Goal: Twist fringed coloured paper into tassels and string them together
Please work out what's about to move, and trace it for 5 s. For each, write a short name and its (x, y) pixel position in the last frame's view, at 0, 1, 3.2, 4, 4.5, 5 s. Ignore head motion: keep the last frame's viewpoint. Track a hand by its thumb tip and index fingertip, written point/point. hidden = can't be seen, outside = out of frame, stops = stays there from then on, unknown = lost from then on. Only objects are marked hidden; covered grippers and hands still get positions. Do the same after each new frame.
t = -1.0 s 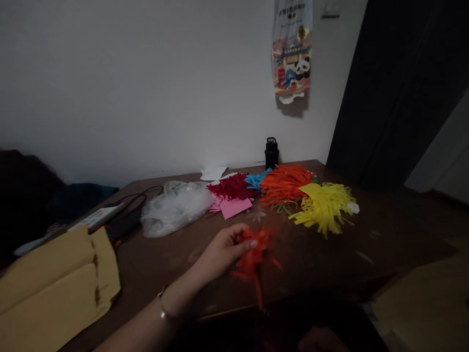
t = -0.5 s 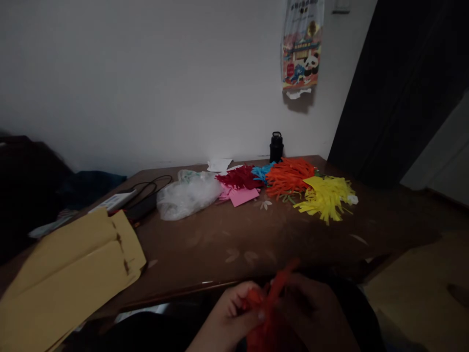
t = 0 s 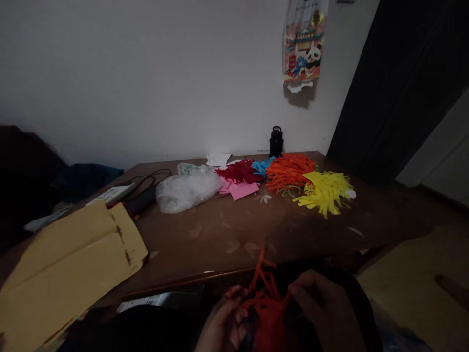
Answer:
orange fringed paper tassel: (268, 315) (267, 310) (187, 348) outside stops
white string: hidden hidden (286, 326) (287, 331) (248, 292) (229, 257)
left hand: (244, 297)/(238, 289) (264, 308)/(267, 302) (258, 327)/(257, 349) outside/(272, 304) (117, 300)/(103, 316) (134, 286)/(137, 285)
right hand: (292, 286)/(292, 301) (273, 304)/(262, 315) (289, 328)/(290, 351) (287, 305)/(294, 327) unknown

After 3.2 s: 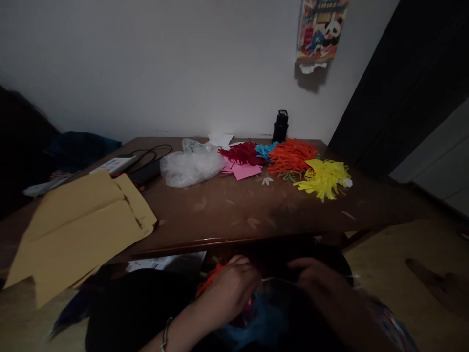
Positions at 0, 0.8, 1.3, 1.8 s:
orange fringed paper tassel: (212, 281) (209, 296) stops
white string: (282, 281) (288, 278) (251, 255) (239, 223)
bunch of multicoloured paper tassels: (253, 321) (221, 301) stops
left hand: (258, 282)/(256, 297) (266, 328)/(272, 264) (139, 251)/(129, 262) (153, 241)/(157, 239)
right hand: (286, 280)/(285, 297) (290, 259)/(293, 276) unknown

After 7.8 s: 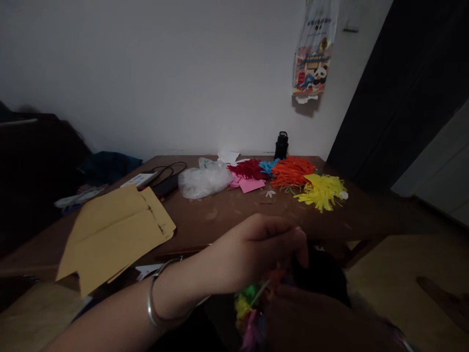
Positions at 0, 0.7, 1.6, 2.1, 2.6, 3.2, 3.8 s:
white string: (259, 293) hidden (277, 285) (275, 267) (284, 295) (322, 308) (318, 300)
bunch of multicoloured paper tassels: (255, 308) (273, 278) (256, 297) (236, 303) (212, 312) (232, 338) (253, 301)
left hand: (310, 234)/(307, 270) (267, 241)/(275, 244) (265, 292)/(269, 305) unknown
right hand: (278, 318)/(276, 326) (279, 245)/(278, 255) (276, 279)/(272, 273) (345, 247)/(351, 271) unknown

